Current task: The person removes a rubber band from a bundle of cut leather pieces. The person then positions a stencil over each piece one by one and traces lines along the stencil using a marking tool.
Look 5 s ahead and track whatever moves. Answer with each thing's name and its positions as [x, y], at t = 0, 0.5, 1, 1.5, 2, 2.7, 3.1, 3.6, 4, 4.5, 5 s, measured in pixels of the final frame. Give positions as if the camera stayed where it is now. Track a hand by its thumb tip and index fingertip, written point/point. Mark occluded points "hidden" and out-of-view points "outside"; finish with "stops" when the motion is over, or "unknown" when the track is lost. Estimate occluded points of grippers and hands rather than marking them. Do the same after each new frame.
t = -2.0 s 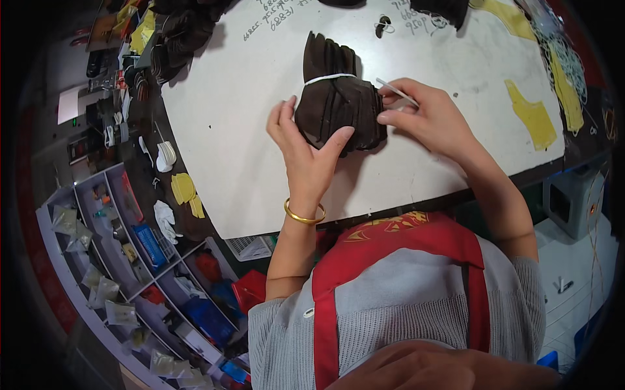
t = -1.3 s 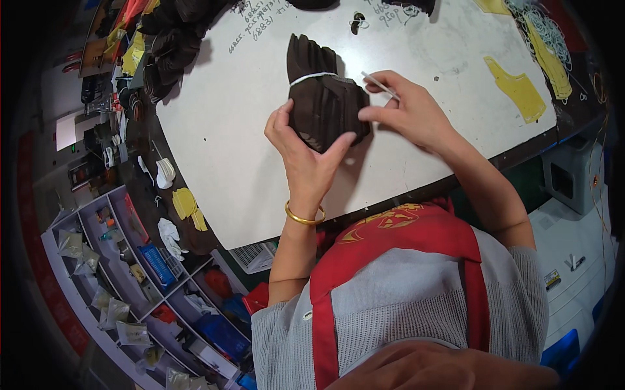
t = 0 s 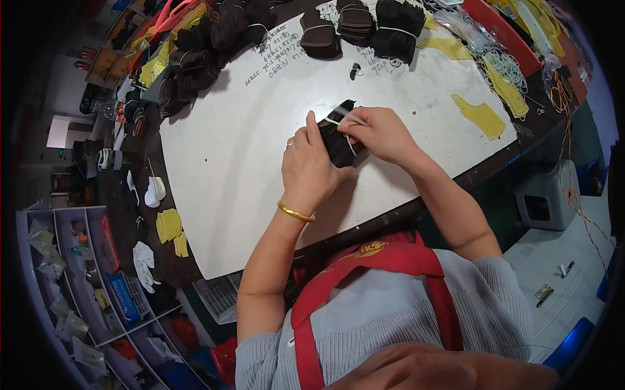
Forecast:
bundle of brown leather pieces: [338, 138] [333, 138] [308, 149] [295, 133] [292, 138] [301, 147] [299, 149] [303, 149] [307, 147] [286, 123] [273, 108]
white rubber band: [342, 130] [331, 121] [391, 86] [412, 79] stops
thin white marking pen: [350, 116] [355, 114] [400, 87] [336, 136] [315, 168] [331, 133] [321, 150] [329, 145] [334, 129] [329, 103] [323, 80]
left hand: [345, 169]/[310, 118] [332, 163]/[307, 121] [305, 180]/[279, 139] [309, 165]/[260, 118] [271, 133]/[267, 124] [285, 145]/[287, 141] [295, 152]/[296, 143] [297, 155]/[298, 147] [307, 162]/[297, 144] [276, 118]/[272, 108] [283, 118]/[256, 117]
right hand: [346, 129]/[346, 130] [339, 129]/[342, 136] [391, 94]/[390, 89] [335, 143]/[332, 130] [318, 169]/[320, 158] [318, 157]/[332, 136] [318, 190]/[325, 129] [328, 168]/[334, 128] [334, 162]/[335, 123] [355, 86]/[348, 85] [301, 96]/[300, 94]

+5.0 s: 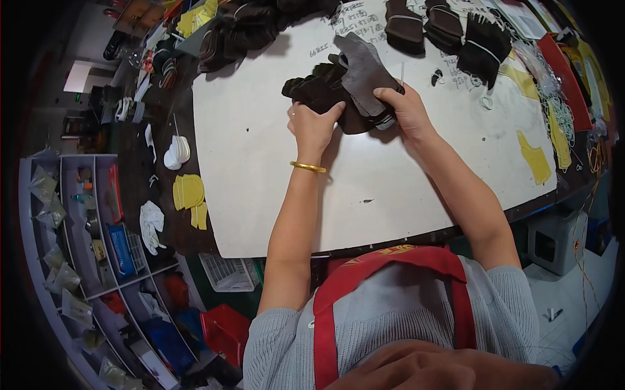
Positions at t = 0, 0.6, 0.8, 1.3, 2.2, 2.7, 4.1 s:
bundle of brown leather pieces: [337, 90] [348, 127] [369, 131] [351, 109] [345, 160] stops
thin white marking pen: [402, 76] [371, 152] [453, 154] [547, 164] hidden hidden hidden
yellow slotted stencil: [535, 160] [535, 160] [535, 160] [529, 158] [515, 29] [511, 33] [425, 189]
left hand: [345, 103]/[313, 93] [343, 170]/[313, 129] [338, 186]/[340, 137] [330, 156]/[325, 97] [325, 158]/[334, 148] [320, 157]/[330, 147] [392, 257]/[397, 253]
right hand: [378, 86]/[371, 82] [354, 185]/[359, 134] [434, 160]/[434, 147] [535, 171]/[552, 156] [532, 38]/[529, 40] [529, 38]/[528, 40] [454, 186]/[448, 191]

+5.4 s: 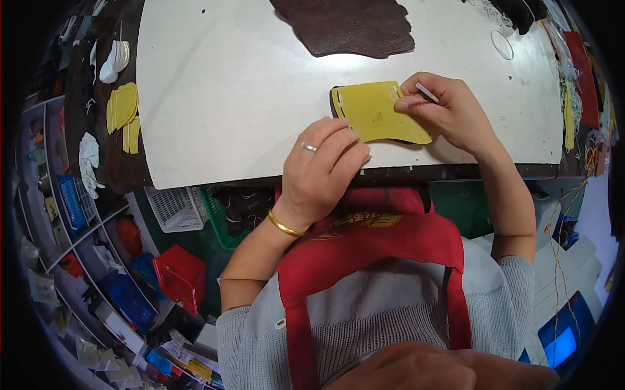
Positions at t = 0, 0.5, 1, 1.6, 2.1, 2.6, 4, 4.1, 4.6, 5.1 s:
thin white marking pen: [428, 93] [410, 107] [453, 123] [402, 99] [412, 60] [448, 135] [429, 124] [427, 125] [416, 126] [441, 146]
yellow slotted stencil: [376, 111] [369, 113] [374, 110] [349, 107] [369, 110] [365, 109] [371, 110] stops
brown leather piece: [334, 102] hidden hidden hidden hidden hidden [475, 69] stops
left hand: [360, 153]/[362, 145] [355, 147]/[365, 133] [355, 144]/[380, 124] [390, 164]/[392, 135] [391, 155]/[398, 133] [388, 151]/[389, 135] [343, 138]/[353, 125] [344, 138]/[354, 124] [345, 137]/[364, 118] [346, 138]/[384, 120]
right hand: [399, 103]/[403, 103] [393, 108]/[403, 105] [436, 129]/[437, 123] [359, 116]/[364, 115] [380, 70]/[382, 68] [421, 126]/[436, 130] [404, 119]/[404, 118] [403, 119]/[403, 118] [404, 121]/[406, 115] [428, 138]/[432, 135]

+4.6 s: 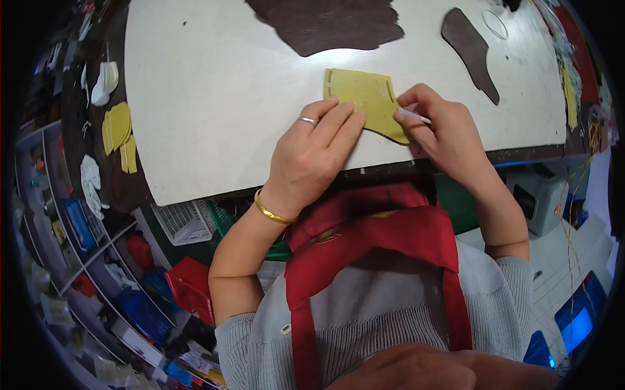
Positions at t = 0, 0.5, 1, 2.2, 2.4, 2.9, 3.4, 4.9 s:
thin white marking pen: [414, 116] [442, 134] [386, 77] [433, 81] [407, 93] [514, 84] [404, 107] [419, 64]
yellow slotted stencil: [364, 99] [363, 101] [335, 94] [363, 98] [363, 93] [451, 41] [356, 104] [355, 103]
left hand: [341, 135]/[358, 113] [342, 135]/[380, 113] [379, 148]/[381, 123] [387, 135]/[388, 121] [392, 133]/[381, 128] [352, 133]/[359, 114] [337, 140]/[349, 121] [386, 146]/[402, 126]
right hand: [400, 112]/[403, 105] [428, 127]/[431, 123] [349, 95]/[352, 89] [432, 91]/[425, 87] [402, 106]/[415, 95] [477, 78]/[470, 71] [394, 112]/[397, 109] [390, 66]/[388, 66]

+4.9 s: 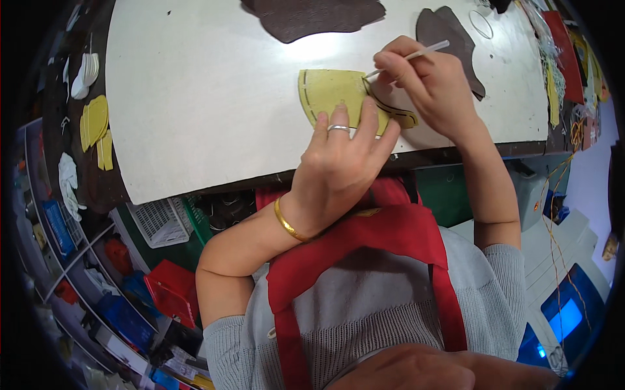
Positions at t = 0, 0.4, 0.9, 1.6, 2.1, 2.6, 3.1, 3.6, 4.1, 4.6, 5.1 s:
thin white marking pen: [407, 58] [450, 123] [445, 112] [374, 83] [463, 82] [394, 95] [424, 100] [343, 77] [415, 63] [455, 119] [435, 60]
yellow slotted stencil: [340, 96] [336, 95] [341, 95] [342, 84] [398, 62] [347, 95] [347, 95] [315, 94] [344, 95] [343, 95] [396, 49]
left hand: [370, 140]/[386, 120] [368, 138]/[391, 125] [371, 134]/[392, 121] [359, 125]/[369, 111] [334, 139]/[344, 125] [333, 138]/[346, 120] [346, 138]/[376, 114] [385, 156]/[388, 122] [381, 141]/[394, 116] [374, 135]/[401, 114] [360, 81]/[371, 62]
right hand: [378, 58]/[375, 59] [420, 116]/[426, 120] [432, 103]/[422, 102] [374, 98]/[389, 93] [446, 71]/[442, 65] [378, 99]/[382, 86] [418, 108]/[423, 97] [322, 98]/[331, 96] [387, 63]/[383, 61] [437, 107]/[441, 107] [429, 75]/[427, 69]

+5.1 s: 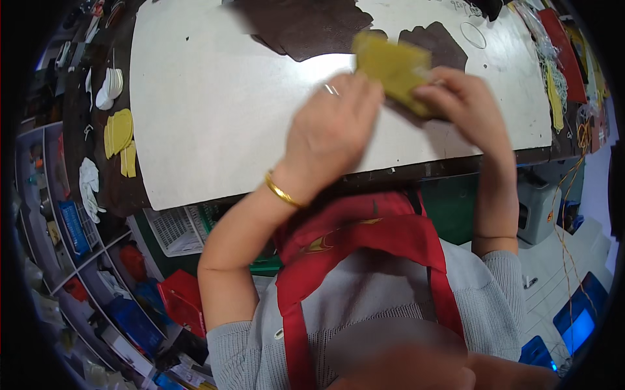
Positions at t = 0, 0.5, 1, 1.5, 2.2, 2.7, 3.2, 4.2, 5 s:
thin white marking pen: [430, 76] [414, 105] [406, 89] [438, 93] [399, 57] [451, 120] [386, 105] [382, 110] [389, 84]
yellow slotted stencil: [394, 68] [359, 111] [347, 112] [346, 111] [345, 112] [343, 113] [349, 98] [339, 112] [334, 114]
brown leather piece: hidden [314, 107] hidden hidden hidden hidden hidden [428, 58] [428, 58]
left hand: [360, 101]/[367, 83] [339, 152]/[346, 139] [336, 151]/[352, 126] [361, 153]/[381, 128] [380, 150]/[392, 123] [378, 144]/[394, 125] [366, 124]/[370, 118] [329, 152]/[340, 132] [373, 158]/[378, 135]
right hand: [424, 91]/[424, 86] [393, 109]/[395, 100] [396, 103]/[402, 97] [419, 97]/[424, 91] [363, 67]/[362, 68] [421, 114]/[437, 114] [393, 108]/[399, 98] [371, 110]/[379, 103] [353, 100]/[357, 101]

